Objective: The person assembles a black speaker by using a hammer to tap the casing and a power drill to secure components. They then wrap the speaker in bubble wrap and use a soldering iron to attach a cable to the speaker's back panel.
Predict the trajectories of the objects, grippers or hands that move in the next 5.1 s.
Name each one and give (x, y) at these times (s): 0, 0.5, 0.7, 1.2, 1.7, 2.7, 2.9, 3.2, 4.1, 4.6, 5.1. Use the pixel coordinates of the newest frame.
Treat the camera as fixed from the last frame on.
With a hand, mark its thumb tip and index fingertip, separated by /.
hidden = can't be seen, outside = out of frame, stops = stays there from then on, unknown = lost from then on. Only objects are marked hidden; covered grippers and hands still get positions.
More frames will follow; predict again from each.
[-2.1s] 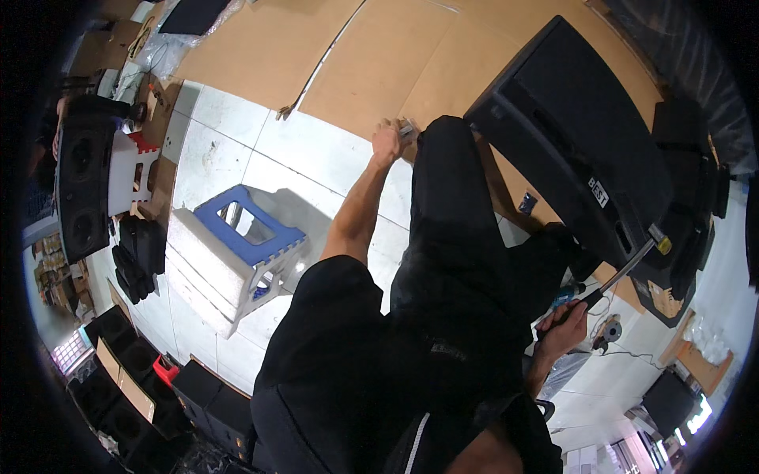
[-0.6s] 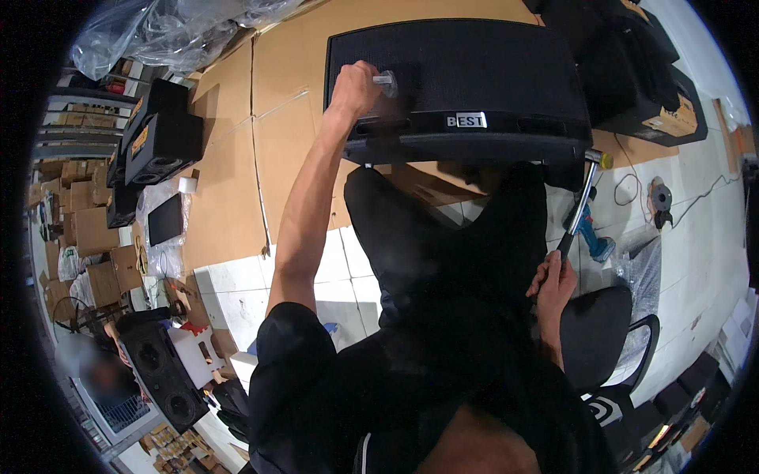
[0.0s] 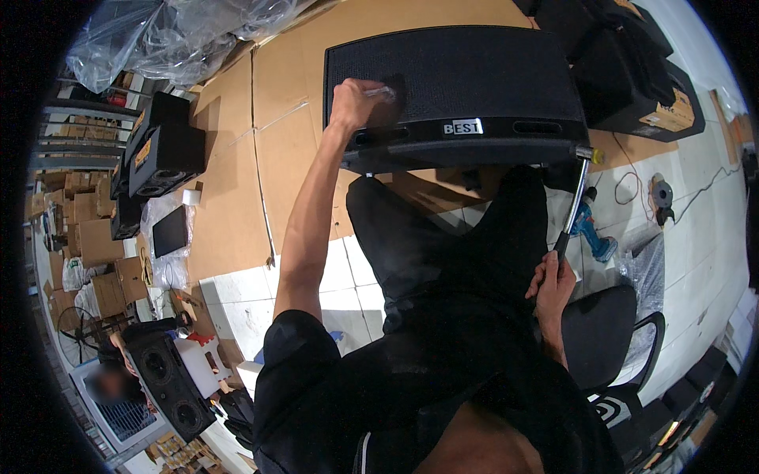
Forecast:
yellow-tipped hammer: (574, 212) (574, 213) (575, 213) (574, 215) (565, 202) (557, 208) (564, 204) (553, 190) (542, 187) stops
small clear plastic bag: (381, 92) (374, 93) (376, 92) (346, 90) (324, 214) (341, 219) stops
left hand: (384, 96)/(381, 88) (374, 97)/(372, 87) (375, 97)/(371, 90) (349, 94)/(347, 82) (322, 208)/(324, 206) (388, 103)/(386, 96) (342, 125)/(339, 120) (336, 136)/(332, 131) (344, 134)/(343, 131) (340, 133)/(338, 134) (337, 133)/(332, 138)

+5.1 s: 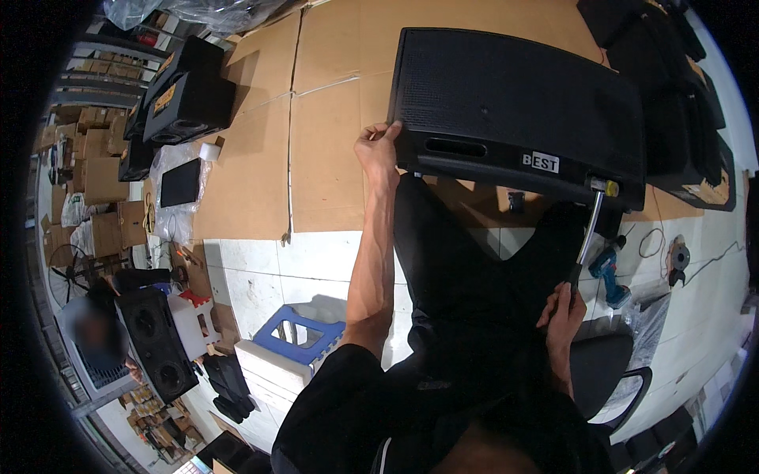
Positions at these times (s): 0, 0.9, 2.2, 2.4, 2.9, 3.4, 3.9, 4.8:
yellow-tipped hammer: (588, 237) (588, 232) (448, 147) (457, 134) (457, 135) (587, 246) (564, 253) (571, 244)
right hand: (568, 284)/(555, 291) (568, 279)/(555, 286) (471, 186)/(487, 200) (472, 189)/(488, 204) (483, 183)/(494, 199) (573, 286)/(560, 300) (554, 290)/(546, 303) (558, 288)/(552, 299)

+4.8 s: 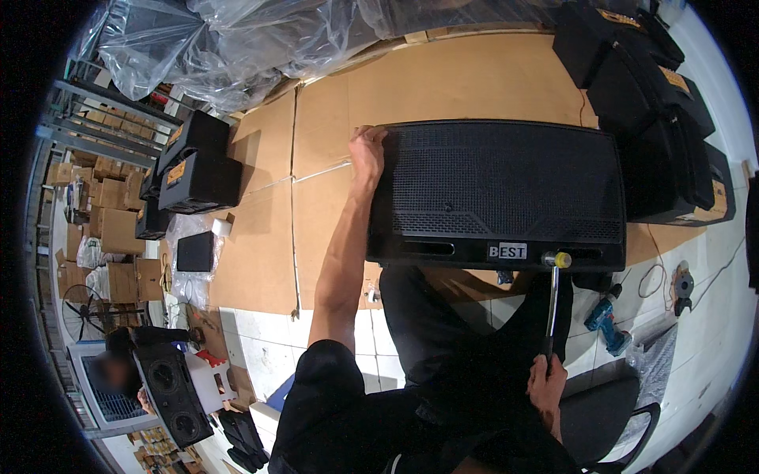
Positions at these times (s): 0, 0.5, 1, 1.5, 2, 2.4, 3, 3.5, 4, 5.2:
yellow-tipped hammer: (553, 313) (552, 311) (550, 310) (564, 293) (545, 248) (422, 139) (416, 148) (416, 127) (508, 191) (600, 322)
left hand: (381, 135)/(383, 129) (385, 137)/(385, 131) (388, 138)/(386, 132) (394, 139)/(386, 124) (389, 151)/(375, 154) (384, 180)/(388, 205) (382, 178)/(390, 202) (383, 178)/(391, 202) (380, 178)/(380, 192) (594, 138)/(590, 130)
right hand: (540, 357)/(536, 366) (540, 355)/(536, 363) (538, 355)/(533, 363) (548, 344)/(543, 350) (537, 305)/(535, 315) (445, 170)/(463, 190) (436, 168)/(456, 191) (433, 167)/(454, 186) (521, 241)/(517, 264) (583, 358)/(568, 371)

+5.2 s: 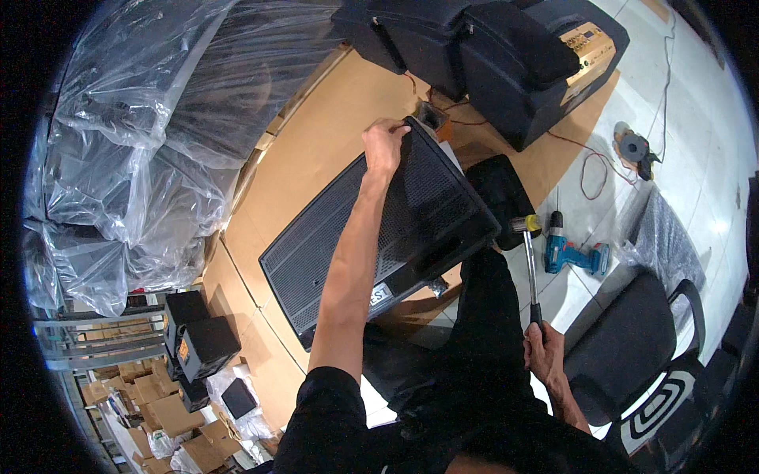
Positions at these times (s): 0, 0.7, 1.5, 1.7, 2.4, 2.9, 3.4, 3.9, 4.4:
yellow-tipped hammer: (533, 278) (548, 270) (544, 259) (555, 257) (542, 255) stops
right hand: (531, 325)/(528, 341) (544, 318)/(539, 330) (543, 313)/(537, 323) (551, 314)/(543, 323) (541, 310)/(534, 320) stops

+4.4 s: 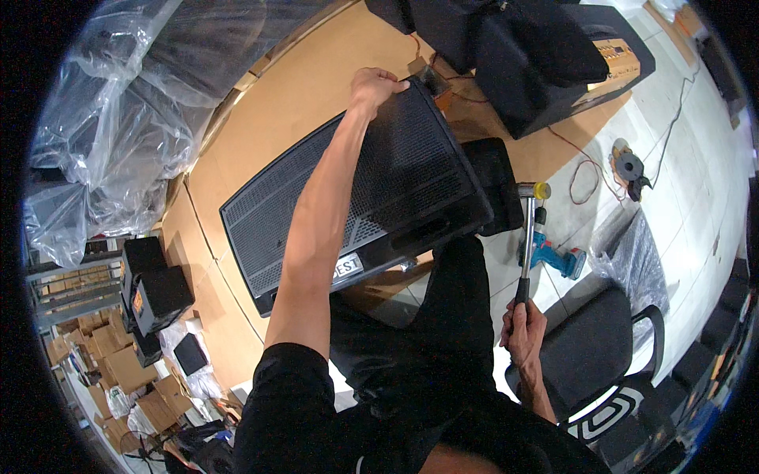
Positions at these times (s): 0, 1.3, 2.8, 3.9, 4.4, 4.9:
yellow-tipped hammer: (528, 249) (474, 145) (521, 214) (502, 308) (517, 301) (518, 310)
left hand: (407, 86)/(398, 81) (368, 94)/(361, 100) (329, 136)/(325, 137) (281, 323)/(284, 322) (318, 318)/(320, 319) (326, 338)/(330, 337)
right hand: (518, 301)/(508, 310) (487, 198)/(491, 219) (528, 248)/(520, 265) (515, 325)/(518, 321) (534, 319)/(540, 324) (524, 333)/(532, 335)

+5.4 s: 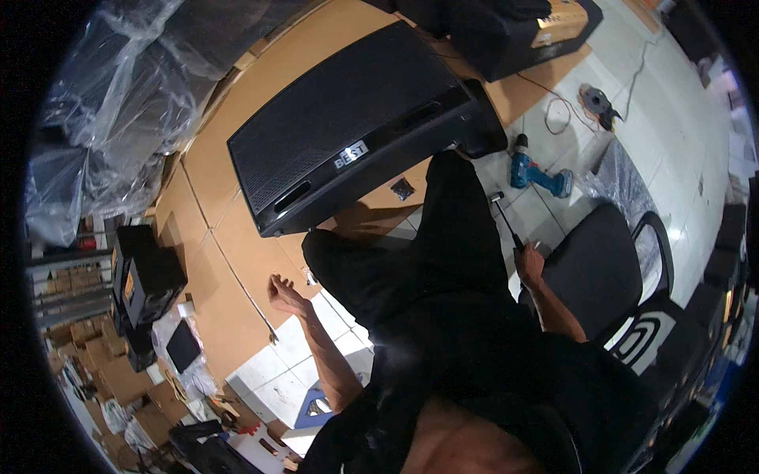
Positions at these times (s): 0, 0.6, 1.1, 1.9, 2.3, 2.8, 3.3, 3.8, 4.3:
black BEST speaker: (358, 130) (361, 121) (349, 127) (361, 147) (355, 153) (356, 154) (370, 162) (373, 159) (364, 136)
yellow-tipped hammer: (509, 226) (489, 207) stops
left hand: (274, 275)/(276, 275) (258, 183)/(252, 199) (255, 196)/(257, 201) (275, 204)/(258, 217) (276, 218)/(261, 231) (278, 226)/(262, 239) (280, 270)/(321, 272) (294, 251)/(327, 269) (285, 235)/(314, 242)
right hand: (514, 251)/(523, 251) (492, 142)/(501, 135) (429, 84)/(449, 60) (405, 93)/(418, 63) (406, 104)/(416, 71) (400, 103)/(415, 76) (311, 97)/(330, 95) (315, 123)/(350, 115) (300, 92)/(347, 78)

